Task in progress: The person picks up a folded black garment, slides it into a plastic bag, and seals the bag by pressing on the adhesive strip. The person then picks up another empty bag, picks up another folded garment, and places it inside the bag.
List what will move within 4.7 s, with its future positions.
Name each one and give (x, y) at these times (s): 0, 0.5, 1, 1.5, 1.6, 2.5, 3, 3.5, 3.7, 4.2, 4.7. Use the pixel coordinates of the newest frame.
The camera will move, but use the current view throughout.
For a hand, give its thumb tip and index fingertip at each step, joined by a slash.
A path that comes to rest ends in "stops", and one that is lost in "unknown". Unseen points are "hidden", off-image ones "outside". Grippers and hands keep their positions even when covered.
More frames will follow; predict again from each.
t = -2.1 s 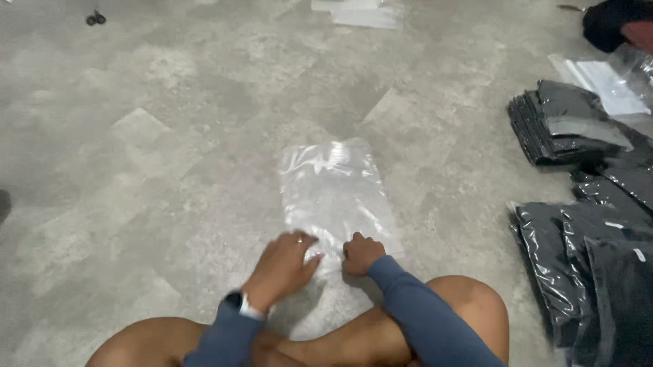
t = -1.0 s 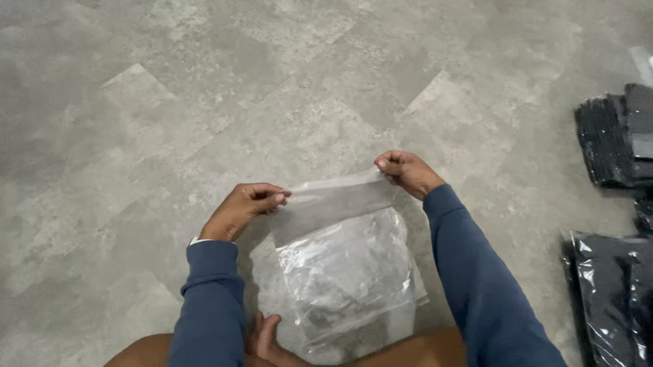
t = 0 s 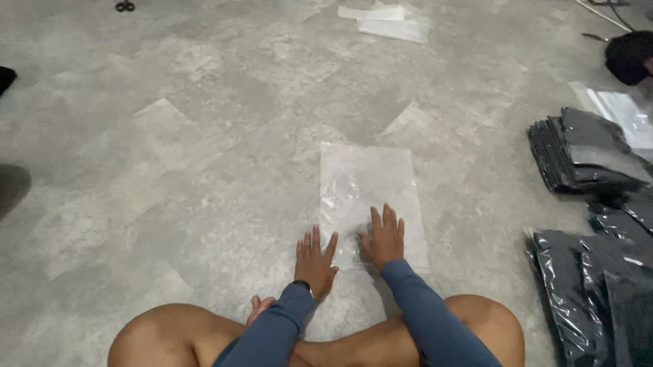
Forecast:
clear plastic bag: (369, 204) (363, 199) (369, 202) (371, 199) (371, 198) (373, 199) (370, 199) (368, 205) (375, 205) (365, 199) (347, 191)
left hand: (338, 274)/(334, 242) (336, 260)/(332, 250) (341, 257)/(343, 244) (351, 268)/(359, 255) (349, 268)/(359, 252) (344, 265)/(355, 249) (347, 261)/(350, 256) (342, 268)/(342, 272) (341, 266)/(342, 269) (352, 261)/(346, 251) (342, 228)/(317, 195)
right hand: (358, 241)/(372, 216) (359, 262)/(360, 256) (361, 254)/(353, 243) (359, 251)/(355, 245) (358, 250)/(355, 244) (356, 250)/(351, 247) (351, 249)/(350, 248) (364, 241)/(361, 236) (369, 240)/(366, 235) (365, 233)/(358, 229) (332, 265)/(322, 241)

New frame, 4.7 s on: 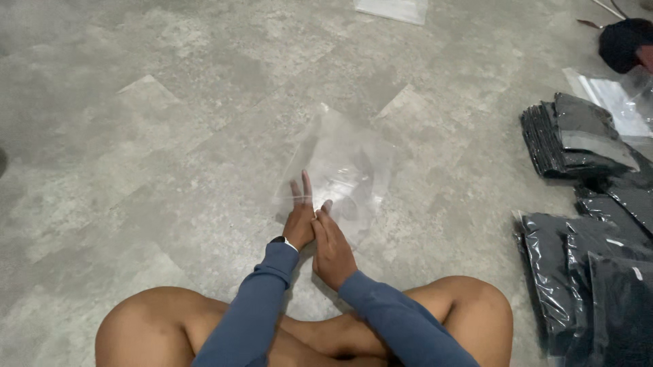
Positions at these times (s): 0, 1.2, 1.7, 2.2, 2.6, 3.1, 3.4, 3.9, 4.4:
clear plastic bag: (339, 173) (330, 175) (332, 172) (338, 173) (354, 169) (350, 170) (351, 184) (364, 188) (327, 193)
left hand: (333, 211)/(308, 177) (303, 196)/(287, 193) (341, 238)/(329, 219) (336, 251)/(331, 227) (337, 242)/(338, 223) (335, 248)/(329, 237) (334, 255)/(330, 220) (334, 239)/(317, 212) (323, 256)/(307, 229)
right hand: (323, 248)/(314, 223) (345, 232)/(364, 205) (339, 238)/(366, 208) (341, 240)/(365, 209) (343, 240)/(368, 209) (338, 249)/(347, 227) (349, 238)/(360, 209) (343, 233)/(349, 202) (501, 254)/(506, 240)

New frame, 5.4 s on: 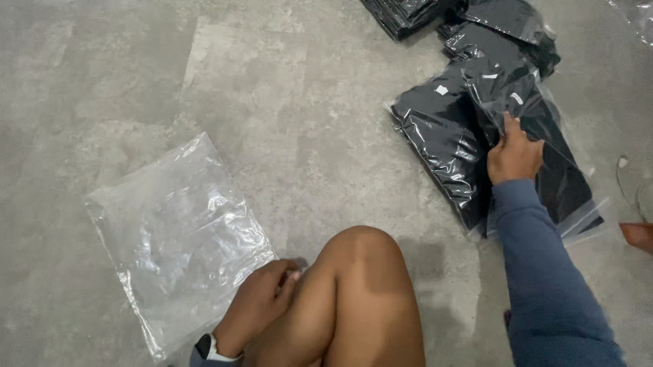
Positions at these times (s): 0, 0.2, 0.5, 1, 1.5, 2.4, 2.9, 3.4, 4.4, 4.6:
clear plastic bag: (182, 243) (182, 243) (182, 243) (182, 243) (182, 243) (182, 243) (187, 237) (190, 224) (182, 217) (182, 217)
bagged black garment: (539, 158) (520, 142) (498, 147) (497, 155) (496, 158) (495, 161) (499, 160) (494, 166) (480, 186) (480, 186)
left hand: (299, 280)/(303, 276) (345, 220)/(351, 221) (384, 176)/(387, 180) (435, 143)/(406, 154) (450, 170)/(424, 155) (296, 267)/(282, 252) (275, 288)/(242, 263) (273, 281)/(240, 254) (224, 301)/(182, 289) (223, 299)/(182, 289)
right hand: (507, 146)/(508, 119) (493, 145)/(491, 117) (454, 145)/(464, 117) (546, 213)/(550, 236) (544, 214)/(545, 234) (539, 228)/(543, 245) (539, 220)/(554, 232) unknown

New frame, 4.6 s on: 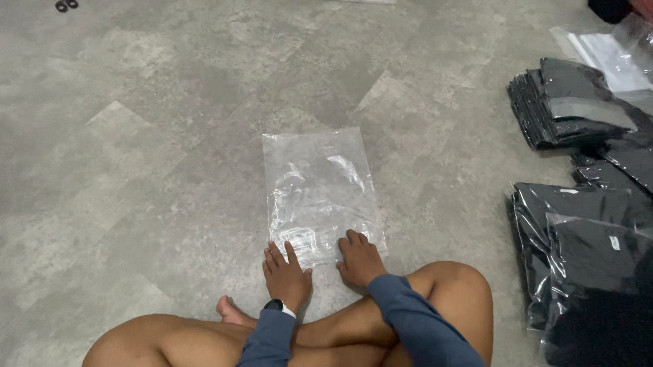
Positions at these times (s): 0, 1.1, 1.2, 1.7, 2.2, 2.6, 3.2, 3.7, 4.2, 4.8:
folded black T-shirt: hidden hidden hidden hidden hidden (86, 245) (86, 245) (56, 249) (7, 281) (20, 294)
left hand: (310, 274)/(286, 248) (312, 276)/(287, 248) (312, 276)/(287, 249) (312, 277)/(287, 250) (311, 276)/(289, 249) (311, 276)/(289, 248) (164, 248)/(139, 236) (105, 308)/(91, 295) (3, 303)/(16, 295) outside
right hand: (340, 270)/(343, 252) (339, 270)/(342, 249) (339, 270)/(342, 249) (339, 270)/(343, 251) (340, 269)/(343, 249) (340, 269)/(343, 250) (344, 264)/(347, 246) (205, 274)/(209, 271) (70, 208)/(92, 202) (110, 276)/(136, 252)

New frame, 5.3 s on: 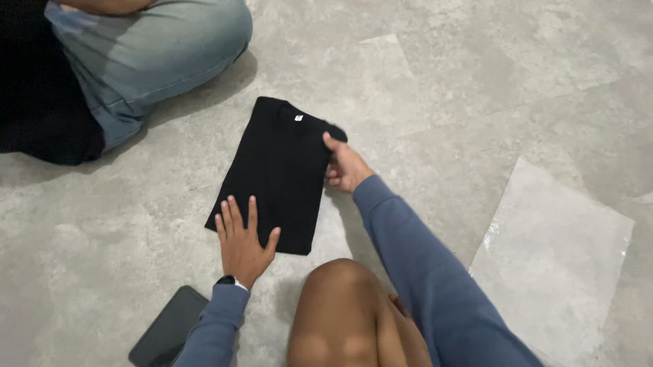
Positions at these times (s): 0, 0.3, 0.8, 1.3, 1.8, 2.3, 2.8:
folded black T-shirt: (278, 175) (276, 174) (275, 175) (288, 172) (316, 192) (595, 328) (623, 353)
left hand: (280, 236)/(255, 204) (280, 237)/(259, 205) (291, 240)/(266, 207) (256, 194)/(228, 175) (276, 200)/(272, 144) (458, 313)/(457, 219) (521, 324)/(512, 281)
right hand: (325, 142)/(326, 159) (319, 134)/(323, 142) (297, 176)/(303, 151) (319, 178)/(348, 171) (362, 172)/(366, 140) (571, 274)/(603, 223) (628, 335)/(644, 305)

